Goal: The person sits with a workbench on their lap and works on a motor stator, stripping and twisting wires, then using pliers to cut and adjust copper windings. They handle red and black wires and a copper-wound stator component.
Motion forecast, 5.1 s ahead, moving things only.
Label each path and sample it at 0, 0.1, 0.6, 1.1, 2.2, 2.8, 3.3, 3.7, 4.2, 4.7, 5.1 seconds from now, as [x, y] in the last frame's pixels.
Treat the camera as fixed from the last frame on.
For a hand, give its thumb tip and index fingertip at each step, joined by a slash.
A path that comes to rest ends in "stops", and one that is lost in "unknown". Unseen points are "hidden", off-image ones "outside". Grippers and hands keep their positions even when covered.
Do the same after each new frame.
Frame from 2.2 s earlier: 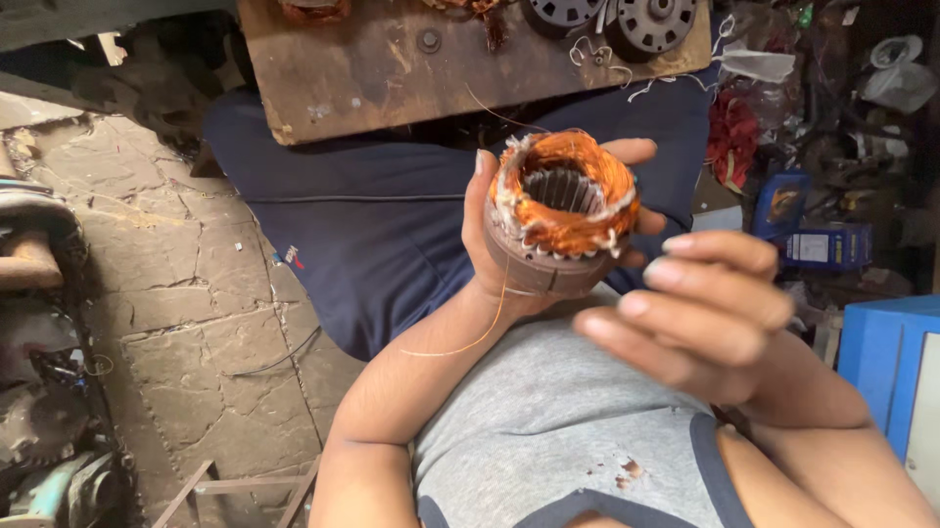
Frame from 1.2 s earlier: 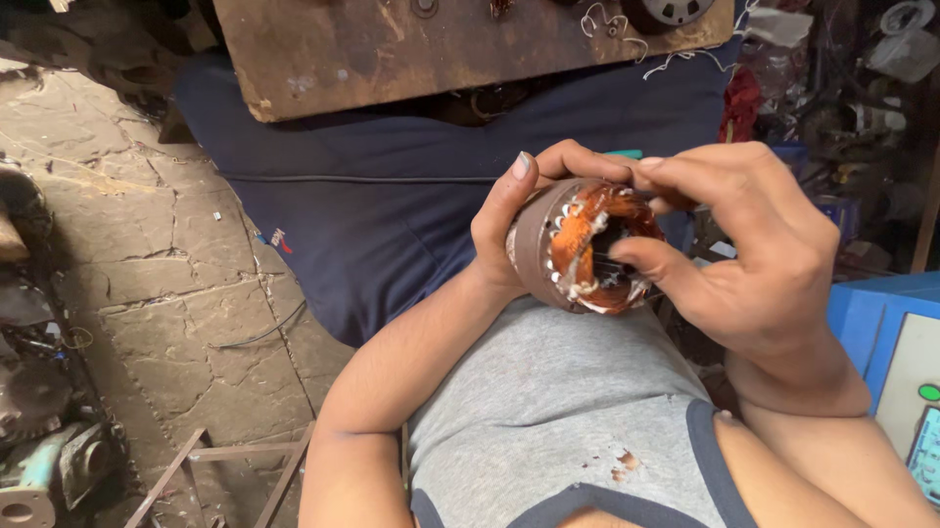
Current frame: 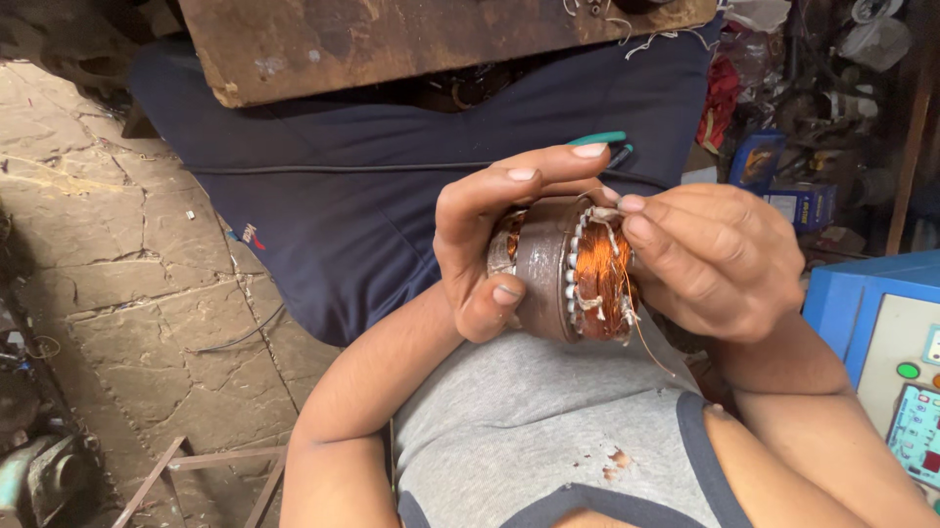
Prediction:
copper-wound motor stator: [566, 270] [568, 271] [593, 203] [605, 193] [583, 163] [604, 181] [627, 152] [671, 169] [607, 162] [609, 187] [604, 227]
left hand: [509, 281]/[526, 169] [510, 276]/[524, 157] [518, 132]/[593, 117] [538, 149]/[593, 133] [582, 240]/[517, 113] [657, 304]/[544, 143] [658, 285]/[552, 115] [672, 277]/[593, 98] [663, 283]/[544, 87] [661, 301]/[540, 120] [651, 309]/[548, 128]
right hand: [619, 226]/[628, 213] [616, 236]/[635, 213] [624, 182]/[670, 156] [613, 263]/[637, 219] [615, 226]/[655, 164] [688, 237]/[657, 174] [772, 113]/[668, 110] [651, 193]/[677, 122] [717, 154]/[646, 185] [775, 190]/[650, 221] [746, 218]/[640, 256]

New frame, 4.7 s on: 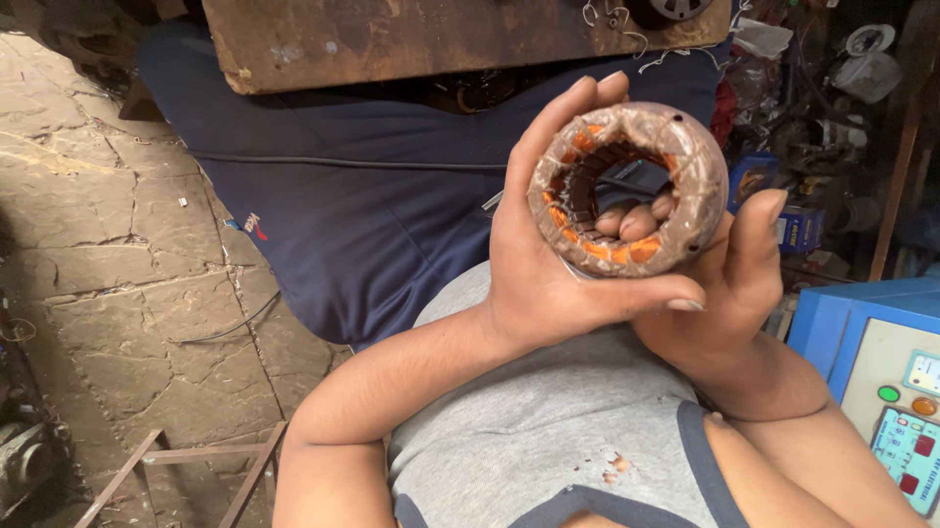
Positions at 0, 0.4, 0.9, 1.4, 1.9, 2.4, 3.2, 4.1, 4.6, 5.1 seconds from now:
copper-wound motor stator: [627, 191] [622, 230] [490, 128] [521, 149] [559, 225] [585, 230] [627, 270] [643, 251] [645, 249] [637, 250]
green-handled cutting pliers: [628, 157] [628, 157] [628, 157] hidden hidden hidden hidden [820, 223] [779, 210] [774, 209]
left hand: [677, 305]/[567, 120] [669, 313]/[581, 126] [374, 122]/[541, 71] [393, 135]/[581, 102] [439, 185]/[638, 174] [489, 213]/[638, 170] [632, 360]/[660, 184] [678, 317]/[654, 168] [679, 308]/[655, 169] [684, 286]/[645, 174]
right hand: [786, 203]/[664, 227] [758, 229]/[653, 261] [619, 236]/[602, 221] [539, 203]/[544, 164] [574, 189]/[565, 152] [588, 181]/[567, 148] [594, 180]/[596, 176] [800, 211]/[802, 181] [818, 224]/[800, 178] [794, 212]/[812, 177]

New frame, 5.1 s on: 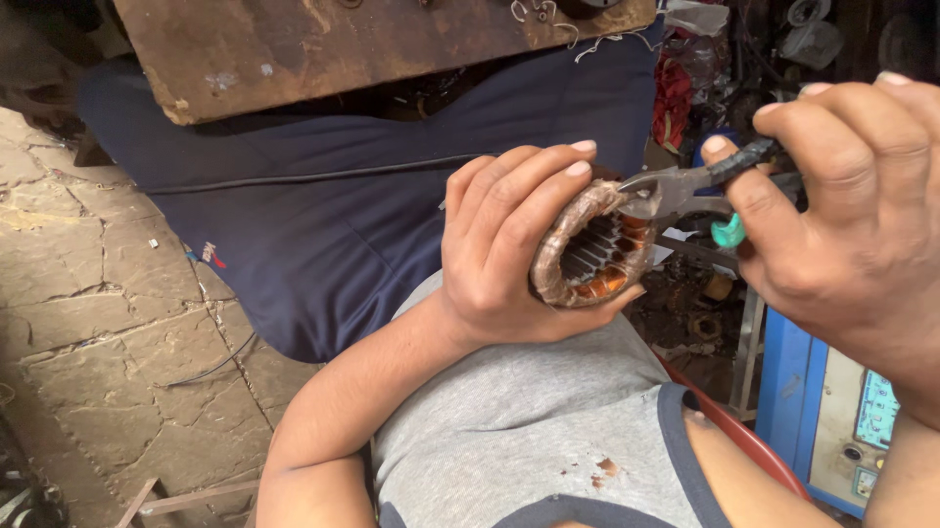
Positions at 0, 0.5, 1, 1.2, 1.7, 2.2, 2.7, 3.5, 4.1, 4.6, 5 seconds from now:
copper-wound motor stator: [587, 242] [598, 253] [587, 247] [574, 239] [590, 253] [592, 259] [599, 261] [581, 211] [584, 220] [573, 185] [563, 179]
green-handled cutting pliers: [702, 188] [696, 210] [681, 221] [675, 217] [692, 201] [699, 208] [695, 216] [653, 165] [682, 189] [681, 207] [659, 158]
left hand: [640, 272]/[580, 167] [638, 296]/[597, 176] [616, 314]/[591, 164] [601, 316]/[577, 164] [608, 326]/[601, 173] [618, 319]/[612, 181] [635, 300]/[607, 186] [625, 236]/[577, 150] [620, 244]/[590, 182] [584, 227]/[618, 201] [567, 190]/[583, 168]
right hand: [739, 190]/[749, 153] [723, 226]/[738, 205] [671, 244]/[662, 236] [654, 253]/[651, 244] [686, 218]/[665, 171] [720, 224]/[701, 169] [709, 219]/[698, 171] [617, 234]/[607, 223] [696, 191]/[673, 154] [706, 223]/[710, 210] [646, 197]/[632, 201]

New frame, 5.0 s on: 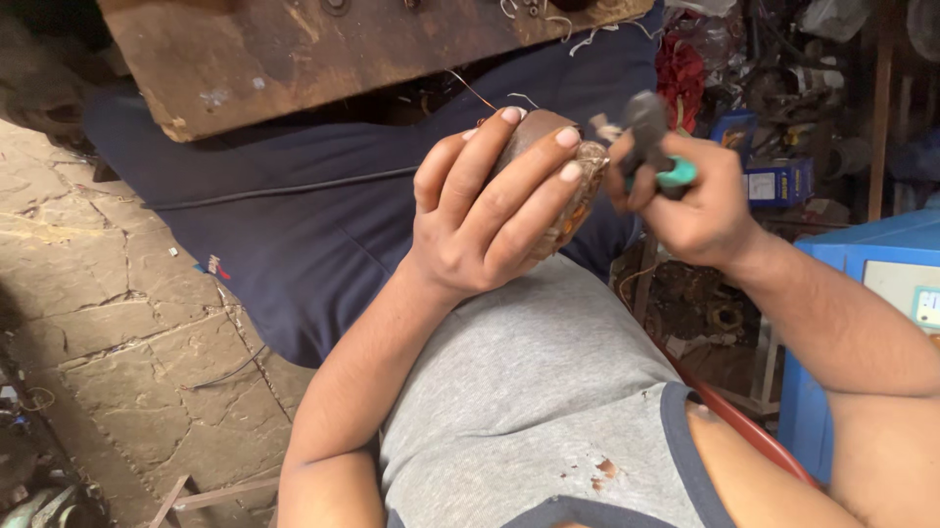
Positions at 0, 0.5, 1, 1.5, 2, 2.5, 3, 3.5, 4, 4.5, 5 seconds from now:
copper-wound motor stator: [551, 176] [522, 181] [536, 245] [535, 281] [535, 253] [551, 245] [571, 236] [547, 234] [551, 270] [549, 238] [535, 196]
green-handled cutting pliers: [654, 147] [640, 185] [619, 248] stops
left hand: [557, 187]/[568, 165] [583, 232]/[490, 109] [582, 310]/[537, 167] [554, 346]/[559, 211] [572, 317]/[561, 178] [578, 299]/[571, 170] [596, 253]/[595, 170] [571, 311]/[560, 166] [559, 332]/[572, 201] [560, 308]/[568, 182] [562, 229]/[546, 136]
right hand: [644, 186]/[630, 192] [573, 246]/[575, 214] [588, 287]/[609, 190] [602, 344]/[606, 261] [589, 273]/[593, 228] [619, 235]/[642, 198] [594, 218]/[621, 208] [638, 244]/[656, 199] [609, 304]/[637, 276] [604, 205]/[619, 201] [650, 231]/[651, 222]

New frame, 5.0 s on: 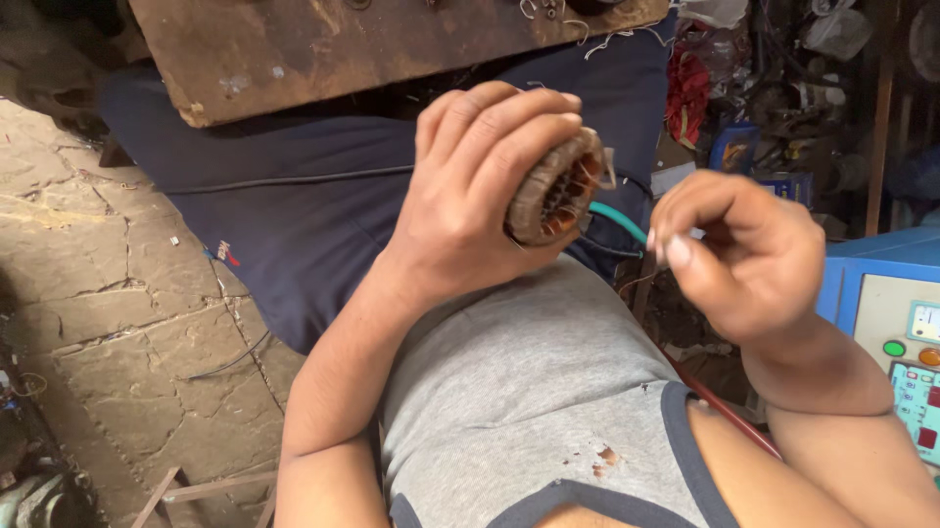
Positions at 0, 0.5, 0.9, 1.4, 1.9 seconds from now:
copper-wound motor stator: [551, 186] [557, 188] [541, 180] [530, 196] [530, 200]
left hand: [575, 222]/[567, 125] [584, 237]/[560, 120] [580, 243]/[540, 107] [567, 267]/[529, 115] [565, 271]/[532, 122]
right hand: [664, 226]/[665, 218] [580, 242]/[588, 231] [613, 234]/[636, 160] [587, 257]/[619, 187] [580, 256]/[618, 185]

